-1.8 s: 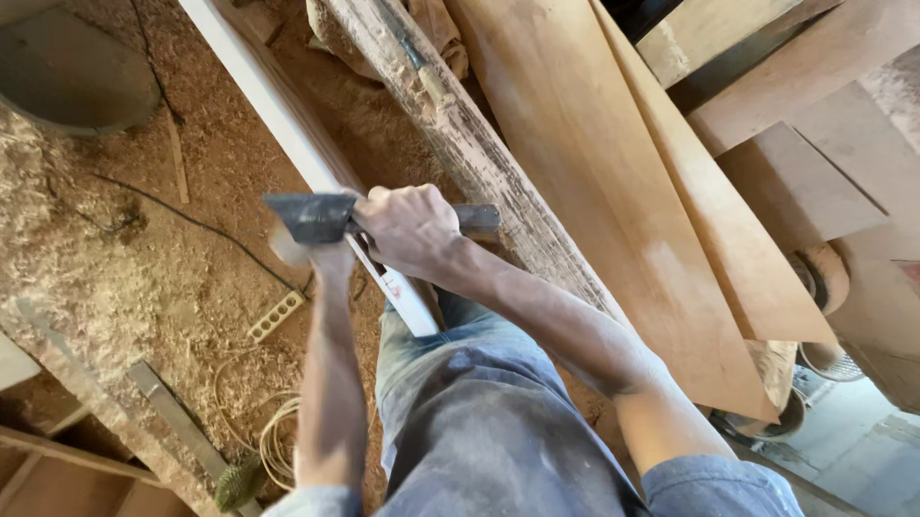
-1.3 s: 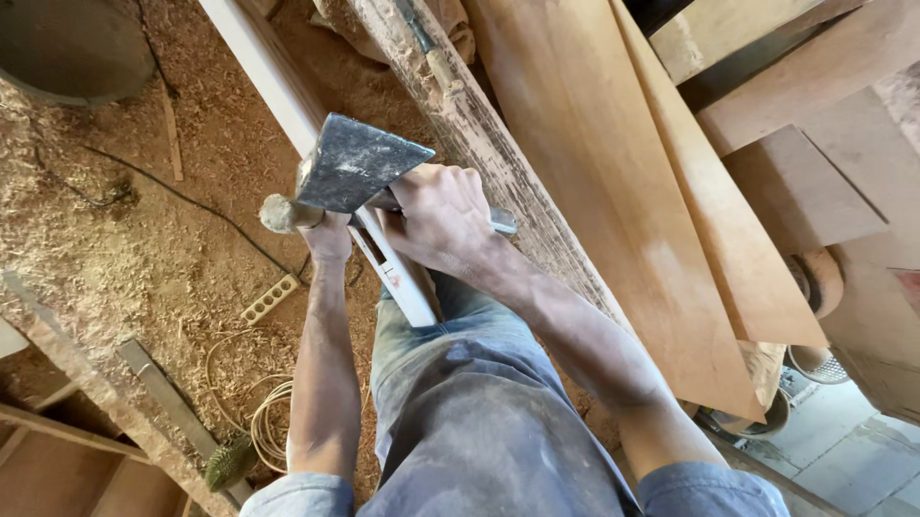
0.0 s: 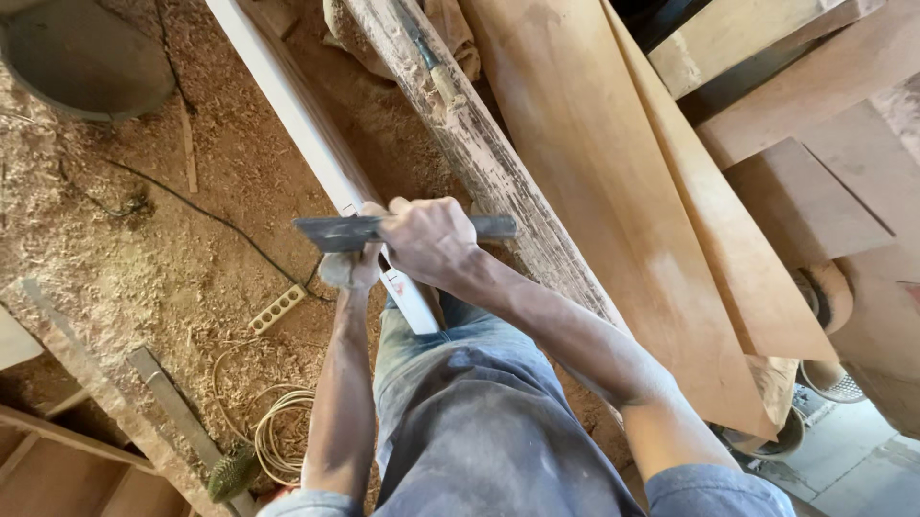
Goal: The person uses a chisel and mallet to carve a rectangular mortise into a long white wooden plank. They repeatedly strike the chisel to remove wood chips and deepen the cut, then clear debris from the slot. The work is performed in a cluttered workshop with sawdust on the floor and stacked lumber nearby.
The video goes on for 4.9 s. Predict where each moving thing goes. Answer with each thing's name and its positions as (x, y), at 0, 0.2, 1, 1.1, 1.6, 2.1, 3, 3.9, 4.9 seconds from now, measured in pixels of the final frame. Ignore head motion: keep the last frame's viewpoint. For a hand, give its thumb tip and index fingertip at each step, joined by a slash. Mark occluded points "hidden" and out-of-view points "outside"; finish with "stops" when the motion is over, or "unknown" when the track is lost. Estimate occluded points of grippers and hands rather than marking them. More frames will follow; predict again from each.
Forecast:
hatchet with dark steel head: (385, 230) (396, 223) (367, 235) (364, 236) (393, 235) (388, 235) (378, 237) (369, 249) (387, 256)
wooden-handled chisel with mushroomed end: (342, 267) (307, 207) (305, 207) (305, 207) (303, 207) (315, 245) (313, 209) hidden (325, 263)
left hand: (366, 216)/(362, 220) (327, 196)/(344, 193) (368, 222)/(374, 225) (368, 223)/(374, 225) (332, 197)/(334, 198) (365, 228)/(364, 223) (359, 222)/(356, 223) (378, 227)/(380, 232) (370, 240)/(371, 233)
right hand: (388, 220)/(375, 210) (395, 238)/(401, 224) (378, 227)/(357, 209) (367, 229)/(351, 211) (380, 248)/(393, 228) (384, 242)/(374, 219) (383, 250)/(390, 237) (364, 249)/(353, 233) (388, 251)/(385, 245)

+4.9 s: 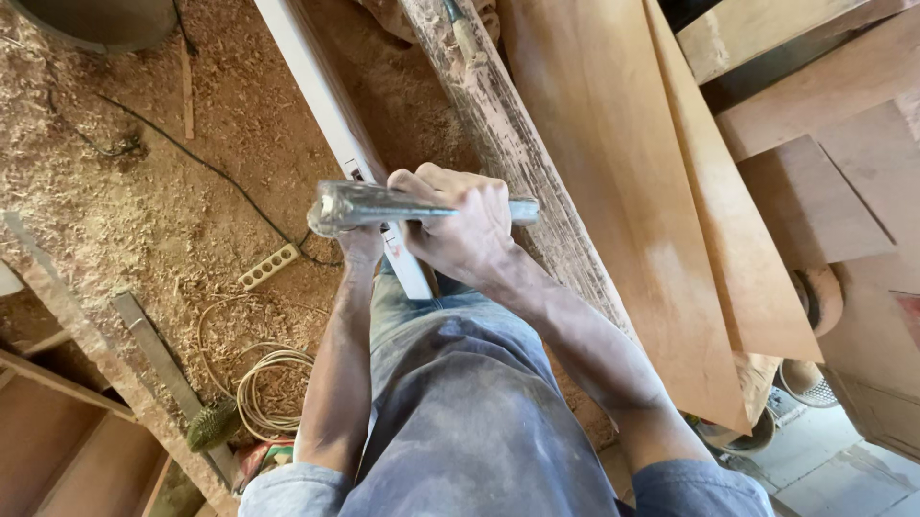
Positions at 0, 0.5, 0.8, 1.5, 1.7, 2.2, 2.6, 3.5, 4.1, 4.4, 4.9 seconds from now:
hatchet with dark steel head: (402, 207) (393, 224) (406, 215) (407, 218) (418, 222) (429, 215) (418, 217) (435, 249) (507, 241) (516, 249) (513, 240)
wooden-handled chisel with mushroomed end: (328, 221) (330, 204) (332, 194) (331, 203) (331, 205) (330, 211) hidden hidden (244, 152) (258, 122) (320, 98)
left hand: (376, 203)/(377, 196) (379, 222)/(383, 220) (371, 199)/(373, 196) (391, 232)/(395, 220) (394, 206)/(391, 202) (379, 196)/(378, 192) (391, 209)/(387, 205) (415, 221)/(405, 234) (268, 152)/(254, 145) (281, 119)/(280, 122) (347, 88)/(341, 111)
right hand: (404, 203)/(403, 195) (371, 230)/(369, 211) (404, 218)/(393, 201) (405, 212)/(390, 198) (413, 220)/(403, 201) (410, 216)/(414, 199) (411, 212)/(403, 202) (428, 245)/(415, 233) (487, 264)/(491, 261) (489, 277)/(503, 269) (485, 268)/(496, 259)

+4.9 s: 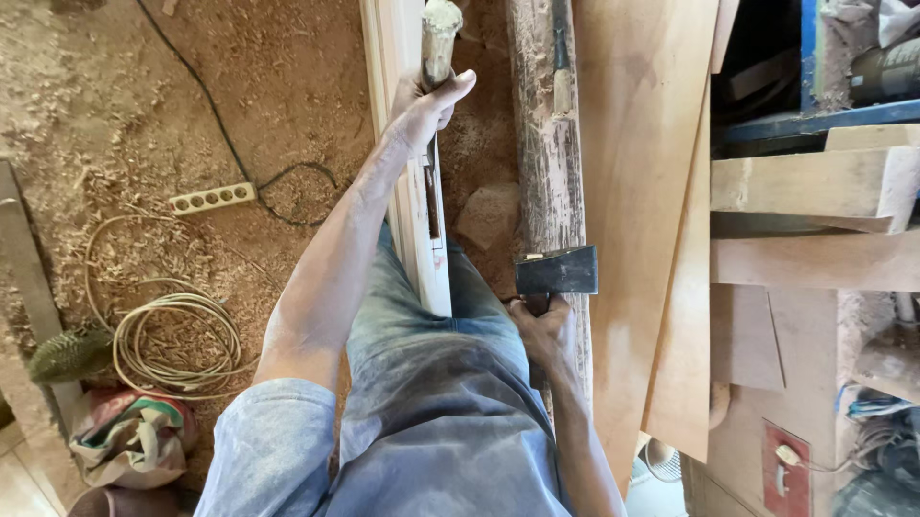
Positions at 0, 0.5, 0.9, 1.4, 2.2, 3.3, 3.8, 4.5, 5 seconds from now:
hatchet with dark steel head: (549, 284) (546, 285) (556, 270) (553, 274) (618, 177) (512, 144) (546, 131) (579, 154) (593, 114)
wooden-handled chisel with mushroomed end: (436, 75) (434, 75) (437, 74) (436, 74) (451, 115) (432, 131) (442, 80) (453, 86) (463, 108)
left hand: (470, 80)/(448, 97) (471, 74)/(446, 96) (471, 76)/(446, 101) (470, 71)/(445, 97) (482, 121)/(449, 143) (471, 136)/(450, 151) (474, 92)/(464, 110) (485, 97)/(459, 119) (490, 117)/(461, 141)
right hand: (514, 301)/(524, 294) (512, 305)/(522, 305) (520, 292)/(529, 294) (517, 297)/(525, 299) (564, 185)/(571, 172) (523, 145)/(524, 125) (523, 164)/(542, 159) (546, 178)/(560, 181) (559, 139)/(572, 138)

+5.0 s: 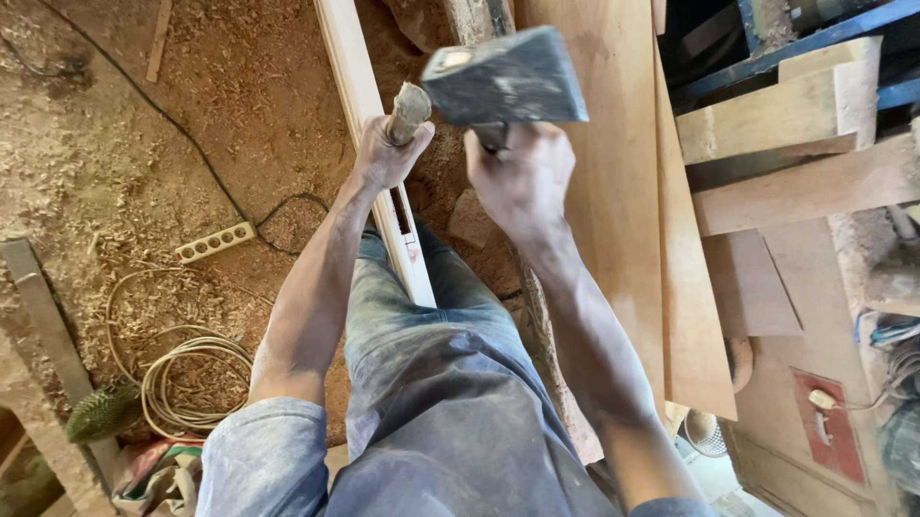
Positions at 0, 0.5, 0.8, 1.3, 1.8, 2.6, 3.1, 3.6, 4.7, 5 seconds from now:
hatchet with dark steel head: (503, 101) (458, 143) (464, 138) (471, 134) (463, 160) (488, 143) (470, 145) (476, 162) (470, 172) (472, 180)
wooden-handled chisel with mushroomed end: (402, 124) (396, 152) (391, 111) (395, 146) (392, 165) (400, 130) (400, 149) (407, 180) stops
left hand: (429, 127)/(407, 153) (428, 147)/(418, 158) (418, 118)/(425, 111) (432, 142)/(422, 155) (428, 157)/(408, 177) (431, 142)/(431, 146) (427, 157)/(417, 175) (423, 173)/(415, 189) (432, 174)/(419, 190) (437, 180)/(438, 183)
right hand: (478, 129)/(490, 125) (465, 154)/(463, 141) (460, 169)/(468, 155) (462, 166)/(476, 159) (466, 170)/(470, 163) (477, 175)/(488, 157) (473, 159)/(475, 148) (471, 188)/(479, 174) (470, 189)/(475, 181) (470, 199)/(478, 194)

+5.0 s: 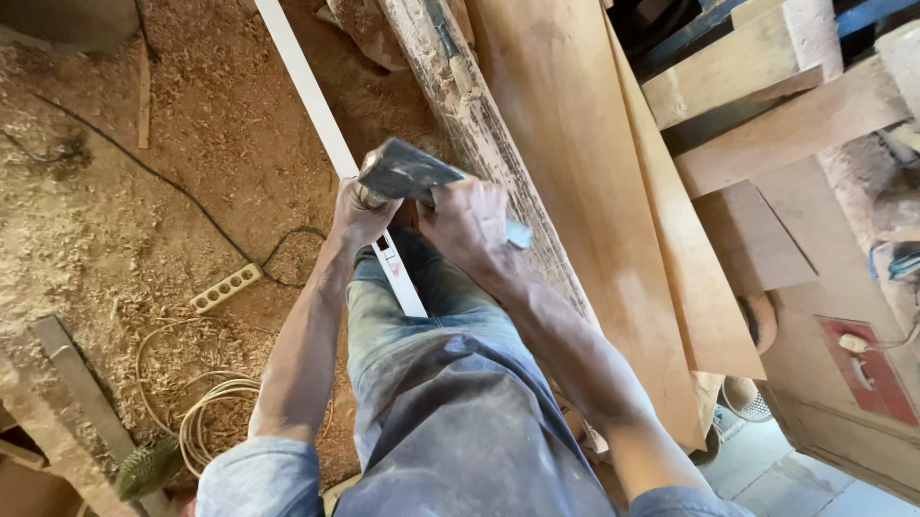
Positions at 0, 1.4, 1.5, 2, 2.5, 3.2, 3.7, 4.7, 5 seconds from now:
hatchet with dark steel head: (425, 182) (427, 155) (422, 156) (420, 180) (425, 190) (429, 158) (436, 159) (422, 157) (420, 159)
wooden-handled chisel with mushroomed end: (369, 194) (365, 185) (365, 188) (371, 200) (374, 200) (363, 143) (352, 150) (363, 188) (368, 192)
left hand: (401, 188)/(402, 191) (395, 183)/(390, 199) (395, 184)/(392, 197) (401, 192)/(399, 204) (401, 200)/(402, 192) (391, 158)/(399, 157) (380, 155)/(383, 168) (397, 176)/(397, 169) (398, 179)/(399, 181)
right hand: (426, 201)/(434, 195) (415, 182)/(422, 173) (412, 182)/(415, 170) (422, 194)/(422, 185) (423, 199)/(422, 176) (425, 196)/(437, 187) (426, 200)/(441, 195) (417, 195)/(427, 182) (422, 196)/(429, 182)

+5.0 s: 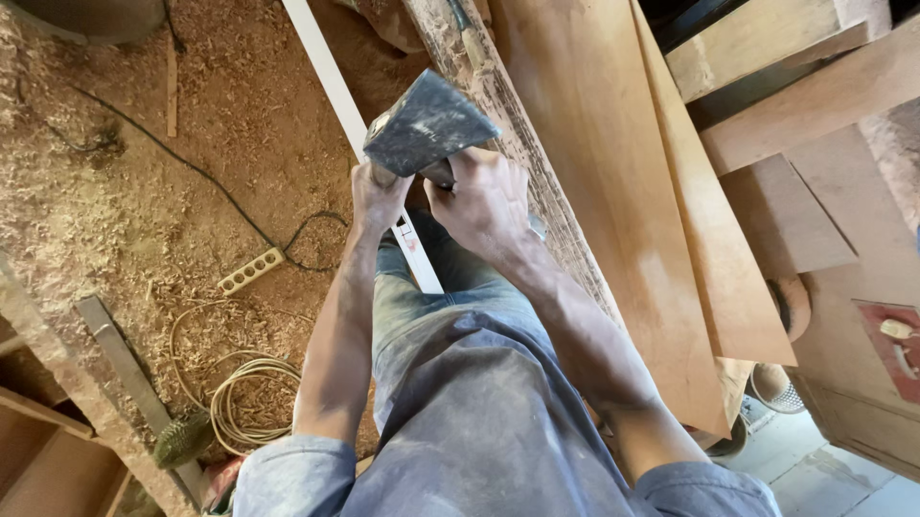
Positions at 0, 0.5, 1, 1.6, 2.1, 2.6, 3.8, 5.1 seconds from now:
hatchet with dark steel head: (433, 139) (423, 169) (426, 176) (442, 162) (433, 162) (431, 165) (437, 156) (437, 171)
wooden-handled chisel with mushroomed end: (382, 175) (384, 189) (380, 194) (369, 142) (365, 141) (364, 137) (370, 141) (292, 198)
left hand: (412, 162)/(413, 163) (414, 174)/(413, 173) (410, 186)/(405, 180) (400, 154)/(405, 155) (398, 152)/(404, 160) (397, 147)/(405, 152) (390, 151)/(394, 149) (297, 174)/(292, 200)
right hand: (434, 179)/(442, 164) (436, 166)/(423, 148) (436, 181)/(422, 161) (438, 187)/(445, 176) (433, 188)/(438, 175) (435, 193)/(436, 182) (436, 192)/(447, 180) (440, 201)/(443, 191)

